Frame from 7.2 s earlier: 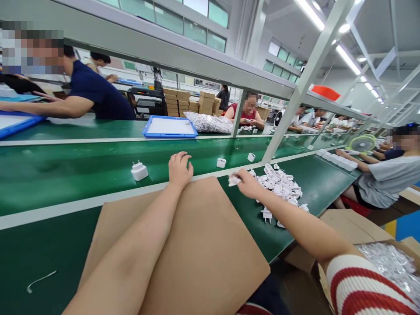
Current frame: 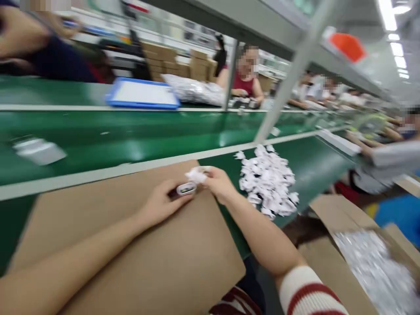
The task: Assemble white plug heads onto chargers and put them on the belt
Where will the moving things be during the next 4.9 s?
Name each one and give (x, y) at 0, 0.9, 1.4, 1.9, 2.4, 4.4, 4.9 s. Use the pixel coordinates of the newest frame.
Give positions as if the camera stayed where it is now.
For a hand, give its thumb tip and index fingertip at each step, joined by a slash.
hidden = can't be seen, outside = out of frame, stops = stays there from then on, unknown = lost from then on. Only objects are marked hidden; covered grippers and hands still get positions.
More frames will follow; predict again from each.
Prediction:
white charger body: (186, 188) (176, 188) (172, 191) (174, 189) (180, 190) hidden hidden
white two-pin plug head: (196, 176) (184, 181) (173, 187) (178, 183) (181, 184) hidden hidden
left hand: (195, 192)/(193, 185) (186, 194)/(187, 187) (186, 193)/(181, 192) (188, 193)/(180, 191) (188, 192)/(187, 188) unknown
right hand: (185, 173)/(190, 173) (183, 181)/(188, 171) (192, 186)/(181, 189) (193, 184)/(187, 187) (189, 187)/(180, 180) (204, 177)/(201, 171) (202, 176)/(203, 171)

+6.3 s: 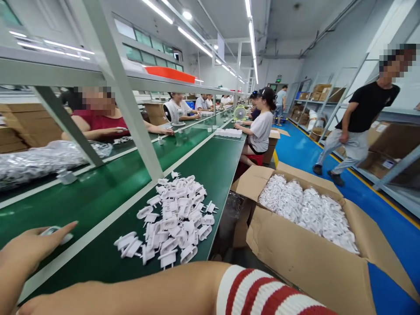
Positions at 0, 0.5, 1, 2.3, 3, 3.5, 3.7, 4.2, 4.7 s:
white two-pin plug head: hidden hidden (70, 282) outside outside (9, 299) (22, 283) (47, 282) (68, 283)

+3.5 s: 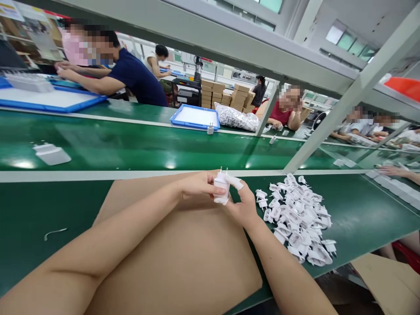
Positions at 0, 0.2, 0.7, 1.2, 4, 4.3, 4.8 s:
white charger body: (221, 191) (227, 189) (227, 186) (226, 192) (141, 158) stops
white two-pin plug head: (222, 177) (229, 175) (232, 183) (231, 190) (138, 151) stops
left hand: (228, 194)/(227, 190) (232, 183)/(235, 188) (235, 190)/(231, 193) (220, 200)/(219, 198) (201, 169)/(205, 166) (201, 169)/(205, 168) (200, 171)/(202, 171)
right hand: (220, 196)/(225, 176) (224, 196)/(232, 177) (230, 190)/(242, 181) (224, 197)/(230, 192) (316, 222)/(288, 250) (247, 193)/(252, 181) (246, 196)/(241, 183)

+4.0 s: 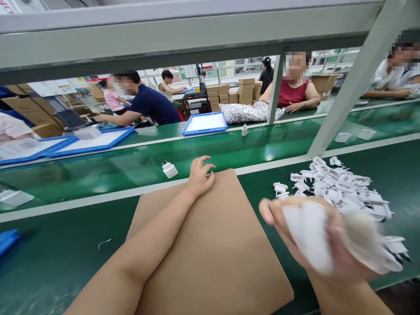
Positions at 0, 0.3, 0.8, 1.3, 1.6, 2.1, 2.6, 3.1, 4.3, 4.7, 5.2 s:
white two-pin plug head: hidden hidden (257, 184) (251, 189) (249, 188) (233, 191) (233, 192) (239, 191) (229, 193) (228, 205) (225, 207)
left hand: (211, 172)/(214, 168) (210, 172)/(214, 171) (210, 174)/(213, 174) (218, 178)/(218, 175) (218, 178)/(218, 175) (218, 178)/(218, 175) (217, 179)/(217, 176) (216, 179)/(216, 176) stops
right hand: (335, 218)/(307, 258) (262, 189)/(265, 175) (262, 192)/(254, 178) (254, 198)/(250, 187) (250, 196)/(244, 186) (231, 201)/(226, 183) (234, 201)/(229, 186) (235, 199)/(237, 182) (230, 199)/(231, 198) (228, 211)/(227, 203) (223, 211)/(224, 202)

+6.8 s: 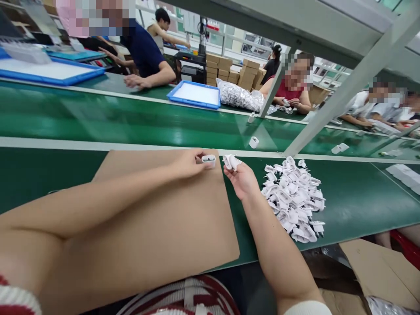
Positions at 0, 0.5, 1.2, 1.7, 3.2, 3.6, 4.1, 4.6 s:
white charger body: (209, 160) (172, 177) (163, 181) (186, 156) (140, 132) stops
white two-pin plug head: (230, 162) (186, 175) (189, 177) (198, 152) (138, 125) stops
white charger body: (254, 142) (254, 142) (254, 142) (254, 142) (216, 180) (223, 180) stops
white two-pin plug head: (243, 187) (243, 187) hidden hidden (216, 172) (211, 171) (203, 175) (205, 173)
left hand: (214, 164)/(210, 159) (207, 185)/(203, 181) (207, 186)/(201, 182) (205, 163)/(203, 155) (207, 189)/(208, 177) (207, 186)/(205, 182) stops
right hand: (229, 158)/(228, 159) (205, 177)/(202, 179) (214, 179)/(214, 182) (223, 178)/(227, 162) (214, 169)/(218, 164) (211, 172)/(209, 168) (211, 176)/(203, 173) (215, 179)/(207, 179)

